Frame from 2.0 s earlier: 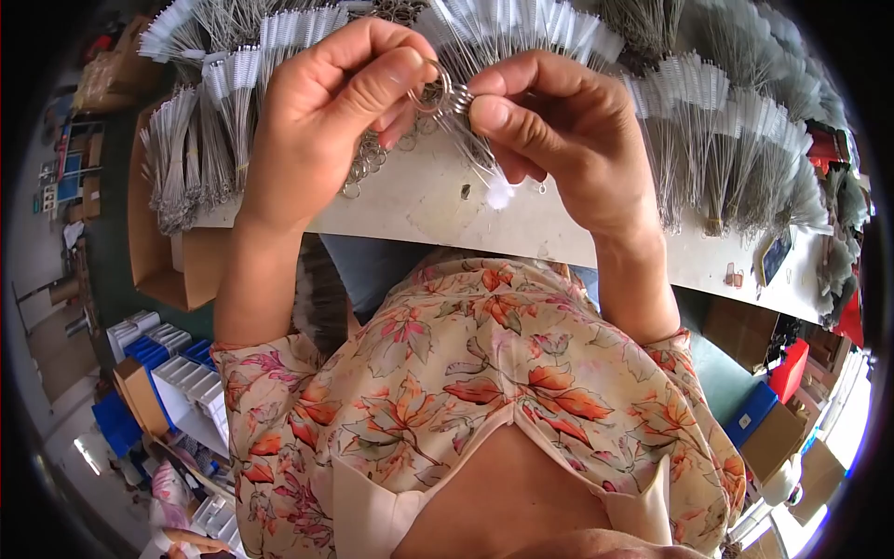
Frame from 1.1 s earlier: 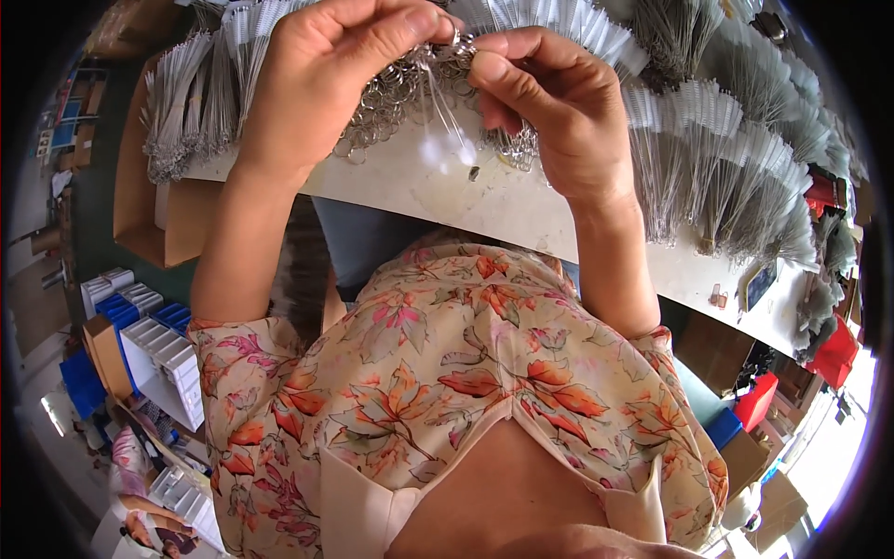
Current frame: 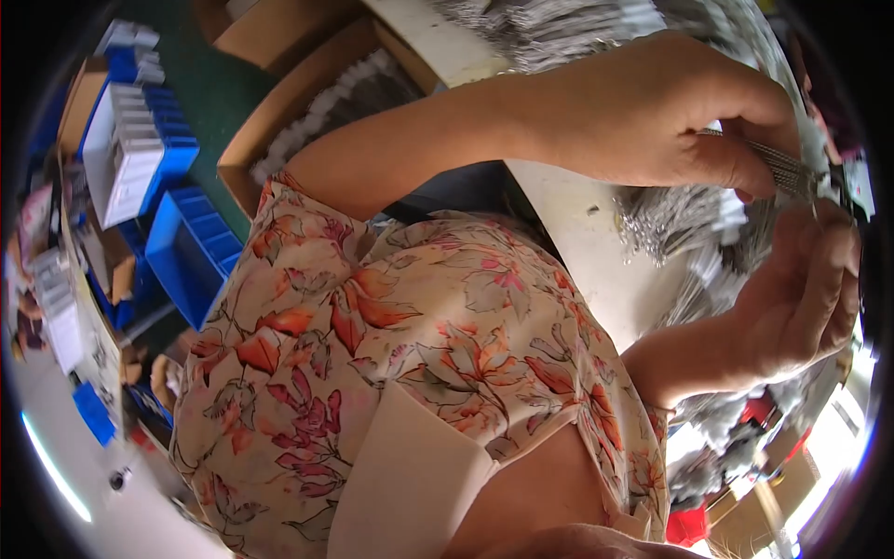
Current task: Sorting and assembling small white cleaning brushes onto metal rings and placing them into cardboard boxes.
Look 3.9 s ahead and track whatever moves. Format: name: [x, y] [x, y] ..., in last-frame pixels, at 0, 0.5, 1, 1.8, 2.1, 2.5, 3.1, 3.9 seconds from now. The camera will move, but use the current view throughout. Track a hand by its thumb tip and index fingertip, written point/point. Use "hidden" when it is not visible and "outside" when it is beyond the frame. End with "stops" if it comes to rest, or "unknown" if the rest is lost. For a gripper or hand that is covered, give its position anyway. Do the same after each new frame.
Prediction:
set of white brushes on a metal ring: [765, 159] [307, 113] [376, 94] hidden hidden hidden hidden hidden
left hand: [762, 203]/[776, 175] [361, 128]/[366, 126] [398, 115]/[399, 107] outside outside outside outside [625, 8]/[625, 25]
right hand: [834, 260]/[828, 228] [468, 169]/[467, 161] [495, 152]/[496, 146] [706, 223]/[707, 211] [776, 180]/[771, 179] [758, 127]/[755, 131] [812, 317]/[809, 319] [783, 206]/[787, 212]

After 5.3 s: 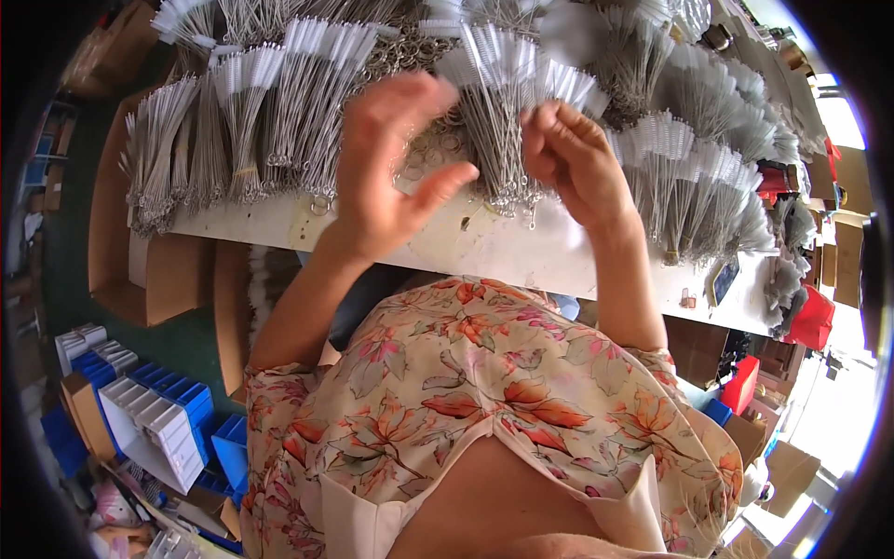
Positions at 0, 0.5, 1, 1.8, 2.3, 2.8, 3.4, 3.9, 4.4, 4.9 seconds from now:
bunch of white wire brushes: [548, 140] [476, 199] [487, 208] [492, 224] [481, 215] [488, 219] [521, 275] [612, 246] [485, 169] [504, 207]
metal split ring: hidden hidden hidden hidden hidden hidden hidden hidden [439, 126] [450, 160]
left hand: [477, 176]/[440, 82] [431, 178]/[431, 129] [394, 148]/[406, 140] [392, 147]/[409, 157] [366, 132]/[334, 10] [408, 152]/outside [488, 265]/[479, 239] [438, 143]/[435, 135] [449, 112]/[450, 108] [458, 143]/[468, 118]
right hand: [545, 113]/[527, 126] [465, 188]/[455, 200] [467, 189]/[452, 184] [459, 209]/[445, 202] [464, 199]/[444, 207] [481, 211]/[453, 208] [486, 247]/[481, 266] [555, 236]/[551, 232] [494, 152]/[482, 155] [480, 192]/[480, 180]

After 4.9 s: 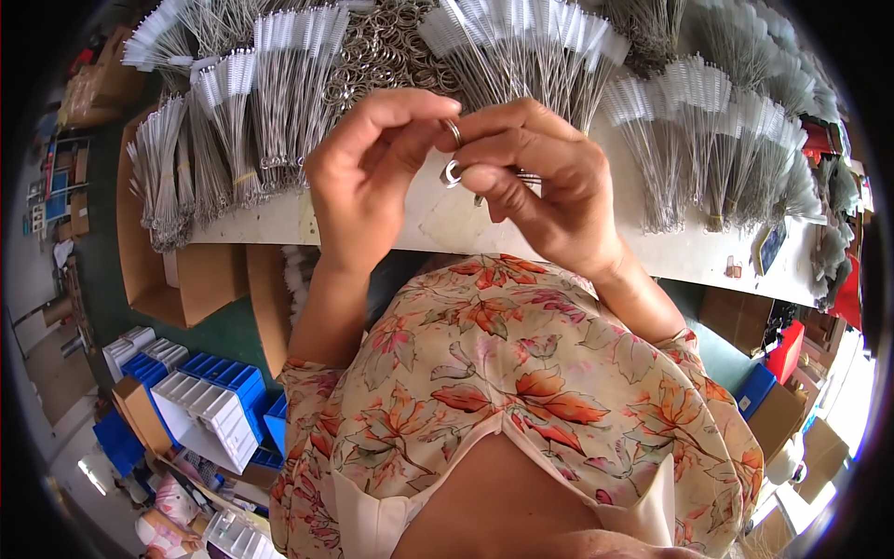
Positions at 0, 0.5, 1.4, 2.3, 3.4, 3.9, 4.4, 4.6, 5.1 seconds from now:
bunch of white wire brushes: [520, 177] [591, 162] [453, 150] [495, 216] stops
metal split ring: [451, 133] [443, 162] [421, 147] [402, 236] stops
bunch of thin white wire brushes: hidden hidden hidden hidden [669, 104] [721, 118] [819, 165] [793, 157] [766, 104]
left hand: [435, 125]/[440, 95] [431, 167]/[452, 130] [402, 153]/[417, 106] [297, 75]/[288, 81] [176, 74]/[178, 67] [191, 142]/[191, 151] [162, 136]/[167, 122] [191, 121]/[203, 112] [378, 44]/[402, 32]
right hand: [465, 182]/[463, 168] [471, 215]/[462, 196] [445, 148]/[444, 145] [556, 62]/[566, 53] [665, 129]/[673, 129] [691, 127]/[694, 128] [813, 167]/[809, 164] [783, 150]/[785, 154] [825, 118]/[809, 103]

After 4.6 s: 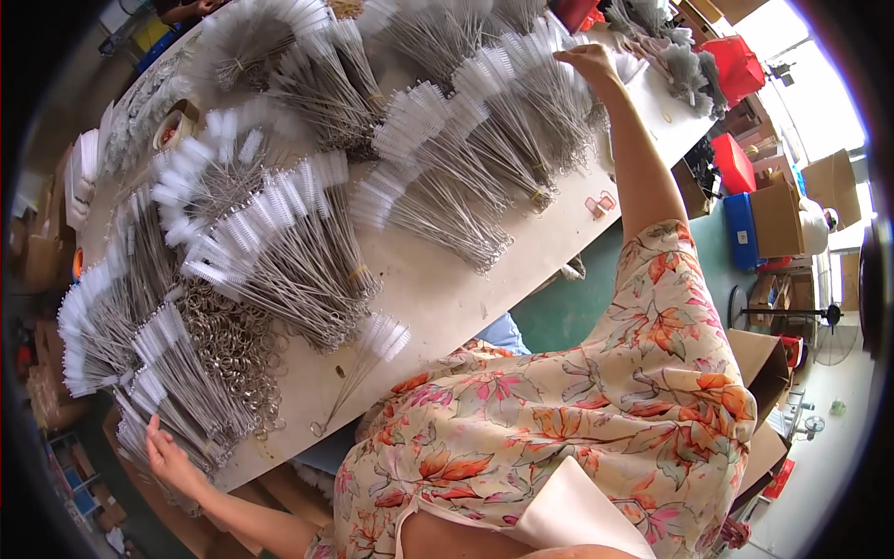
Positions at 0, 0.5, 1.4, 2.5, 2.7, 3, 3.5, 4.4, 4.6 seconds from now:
bunch of white wire brushes: [359, 372] [359, 372] [359, 372] [370, 372] [337, 388] [316, 412] [314, 409] [280, 419] [283, 415]
metal split ring: [317, 429] [317, 429] [317, 429] [311, 423] [283, 436] [275, 434] [279, 427] [230, 430] [240, 425]
bunch of thin white wire brushes: [573, 49] [449, 83] [287, 326] [374, 368] [334, 397] [321, 417] [315, 406] [281, 425] [282, 417]
left hand: [150, 429]/[152, 417] [192, 359]/[198, 331] [262, 394]/[157, 345] [308, 422]/[307, 425] [274, 427]/[274, 421] [268, 430]/[267, 422] [270, 421]/[269, 408] [224, 428]/[208, 395] [220, 414]/[212, 389]
right hand: [558, 55]/[566, 54] [506, 10]/[479, 21] [285, 319]/[284, 329] [353, 392]/[346, 392] [310, 423]/[305, 419] [297, 420]/[309, 424] [298, 409]/[312, 416] [256, 417]/[252, 406] [256, 411]/[248, 397]

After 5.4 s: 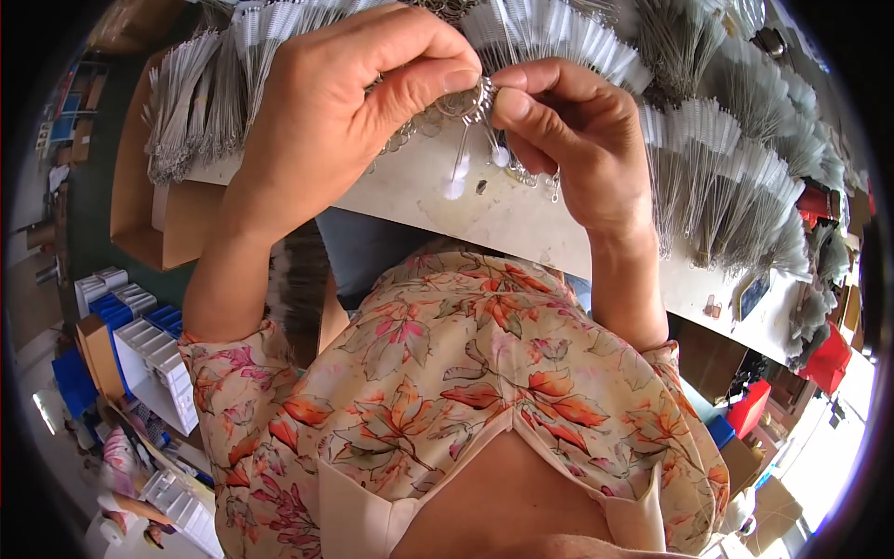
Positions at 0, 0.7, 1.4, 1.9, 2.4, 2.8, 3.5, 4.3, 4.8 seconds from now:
bunch of white wire brushes: [462, 143] [191, 311] [291, 210] hidden hidden hidden hidden hidden hidden
bunch of white wire brushes: hidden hidden hidden hidden hidden hidden outside [805, 88] [664, 6]
left hand: [461, 66]/[468, 65] [147, 207]/[165, 203] [342, 195]/[342, 194] [314, 230]/[312, 225] outside outside outside outside [330, 43]/[352, 52]
right hand: [502, 98]/[489, 94] [407, 180]/[402, 170] [421, 191]/[420, 184] [411, 199]/[407, 191] [536, 125]/[526, 112] outside outside [789, 73]/[792, 79] [665, 33]/[676, 34]

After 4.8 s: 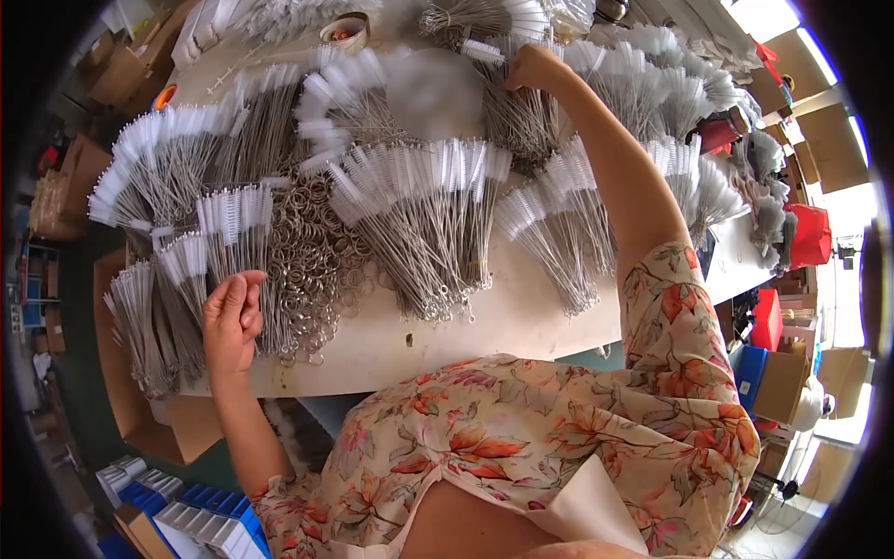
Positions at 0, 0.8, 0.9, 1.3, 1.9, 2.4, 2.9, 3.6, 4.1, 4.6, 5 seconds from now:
bunch of white wire brushes: [496, 57] [353, 277] [379, 304] [606, 245] [574, 276] [404, 284] [480, 300] [341, 335] [424, 357] [420, 363] [420, 363]
metal split ring: hidden hidden hidden hidden hidden [333, 242] [359, 299] [331, 297] [357, 394] stops
left hand: [239, 278]/[259, 276] [391, 231]/[386, 220] [412, 253]/[408, 247] [432, 334]/[431, 317] [342, 291]/[334, 279] [320, 264]/[326, 254] [335, 338]/[342, 315] [310, 344]/[298, 319] [263, 253]/[249, 259] [244, 256]/[241, 253] [154, 300]/[148, 307]
right hand: [507, 85]/[518, 78] [458, 227]/[430, 201] [470, 224]/[440, 214] [544, 279]/[546, 280] [488, 318]/[489, 317] [380, 296]/[374, 293] [383, 343]/[372, 343] [330, 351]/[331, 344] [374, 366]/[366, 363] [389, 198]/[394, 189] [574, 165]/[569, 149]

